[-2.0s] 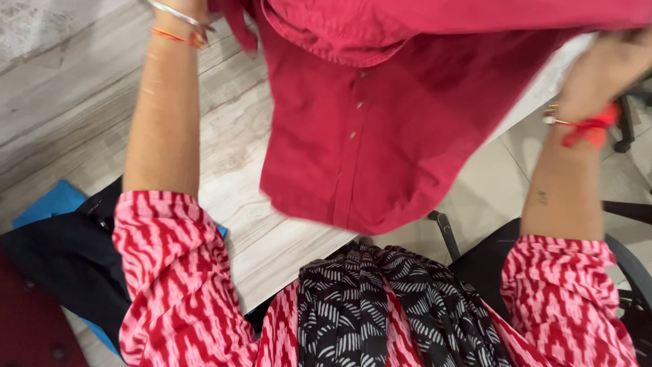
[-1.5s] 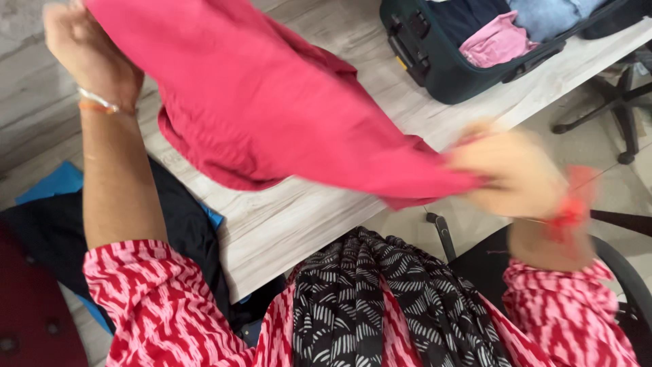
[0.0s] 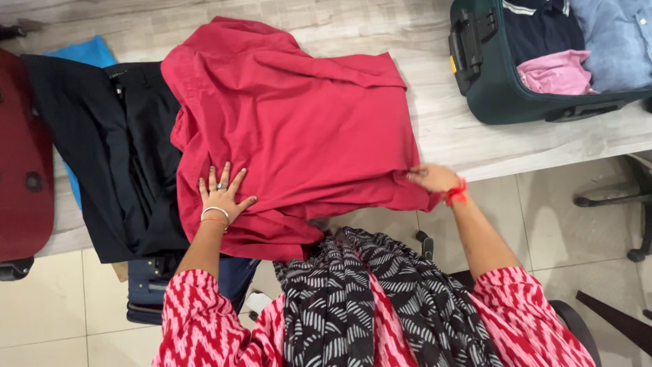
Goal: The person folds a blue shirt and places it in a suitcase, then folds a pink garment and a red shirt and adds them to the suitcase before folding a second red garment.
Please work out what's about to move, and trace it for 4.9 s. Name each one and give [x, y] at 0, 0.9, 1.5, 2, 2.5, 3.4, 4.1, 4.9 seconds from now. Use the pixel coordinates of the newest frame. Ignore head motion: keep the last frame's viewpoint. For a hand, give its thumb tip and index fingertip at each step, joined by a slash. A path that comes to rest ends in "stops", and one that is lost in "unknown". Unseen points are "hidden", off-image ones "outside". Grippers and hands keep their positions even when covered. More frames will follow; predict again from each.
red button-up shirt: [301, 143] [312, 145] [313, 136] [307, 117] [311, 105] [308, 122] stops
left hand: [255, 199]/[243, 168] [183, 68]/[168, 67] [194, 77]/[195, 83] [136, 54]/[124, 47] [116, 23]/[102, 15] [147, 111]/[147, 111] [230, 79]/[205, 59] [241, 93]/[217, 76]
right hand: [410, 179]/[414, 169] [416, 98]/[412, 86] [439, 80]/[446, 56] [462, 19]/[467, 5] outside [461, 91]/[449, 79] [422, 62]/[436, 46] [402, 58]/[431, 36]

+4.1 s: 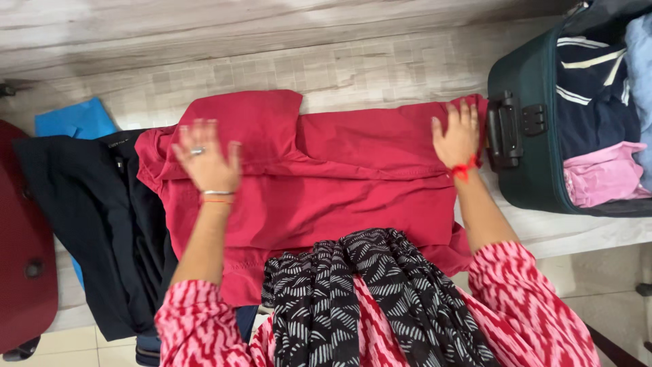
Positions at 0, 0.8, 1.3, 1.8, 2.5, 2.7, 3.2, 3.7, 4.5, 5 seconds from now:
red button-up shirt: [316, 183] [313, 175] [315, 182] [307, 183] [302, 196] [299, 197] [305, 196] [305, 191] [313, 198] [304, 189]
left hand: [232, 144]/[207, 124] [245, 150]/[220, 133] [249, 161]/[229, 144] [207, 171]/[177, 146] [175, 186]/[177, 172] [174, 183]/[171, 170] [169, 156]/[163, 157] [186, 140]/[177, 139] [273, 202]/[260, 167] [260, 201]/[237, 175]
right hand: [434, 121]/[451, 105] [413, 112]/[445, 89] [353, 120]/[358, 112] [269, 126]/[277, 113] [293, 170]/[282, 168] [297, 180]/[302, 168] [322, 183]/[332, 171] [324, 186]/[327, 179] [306, 258]/[293, 240] [414, 261]/[412, 261]

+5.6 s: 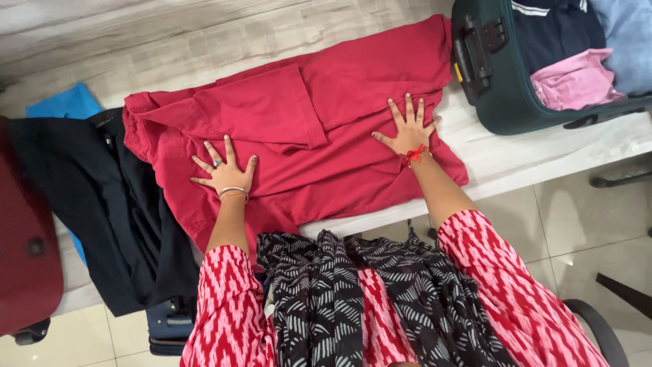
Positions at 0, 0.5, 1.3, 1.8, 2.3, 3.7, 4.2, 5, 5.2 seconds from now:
red button-up shirt: [295, 138] [299, 128] [300, 124] [302, 123] [298, 125] [331, 122] [335, 121] [319, 108] [320, 102]
left hand: [257, 158]/[226, 137] [254, 148]/[224, 128] [252, 145]/[224, 125] [252, 142]/[224, 122] [251, 144]/[224, 124] [285, 269]/[262, 269] [266, 251]/[239, 263] [176, 133]/[193, 125] [169, 113]/[182, 102]
right hand: [373, 137]/[391, 101] [401, 110]/[431, 75] [444, 86]/[414, 97] [454, 108]/[457, 85] [440, 113]/[453, 95] [471, 150]/[477, 148] [480, 154]/[477, 153] [477, 68]/[459, 72] [464, 56]/[449, 59]

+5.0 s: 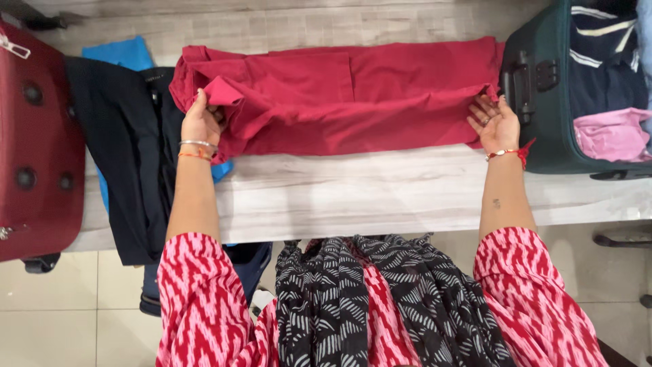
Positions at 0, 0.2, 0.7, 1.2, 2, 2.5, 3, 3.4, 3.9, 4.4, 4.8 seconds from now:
red button-up shirt: [341, 100] [343, 95] [339, 85] [322, 94] [323, 86] [315, 92] [311, 94] [310, 96] [335, 96] [354, 94] [354, 98]
left hand: [198, 89]/[216, 87] [196, 70]/[212, 64] [288, 102]/[269, 76] [244, 113]/[225, 86] [262, 110]/[248, 90] [331, 114]/[317, 92] [327, 115]/[313, 94] [328, 119]/[320, 100] [335, 116]/[332, 96] [237, 113]/[203, 96] [224, 79]/[208, 73]
right hand: [503, 99]/[485, 99] [494, 85]/[478, 85] [379, 93]/[392, 69] [358, 107]/[369, 80] [457, 130]/[478, 115] [478, 127]/[492, 130] [450, 109]/[491, 113] [442, 101]/[478, 101] [467, 98]/[504, 81] [319, 84]/[322, 74] [293, 65]/[297, 51]

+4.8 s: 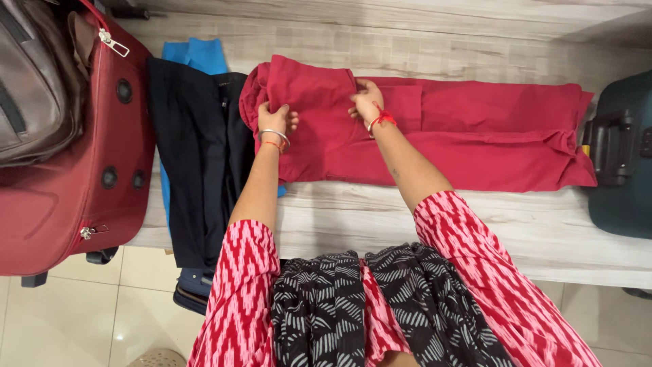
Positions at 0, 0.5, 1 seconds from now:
left hand: [287, 104]/[272, 97] [317, 171]/[328, 150] [310, 160]/[294, 147]
right hand: [353, 95]/[358, 82] [389, 97]/[388, 93] [381, 113]/[389, 96]

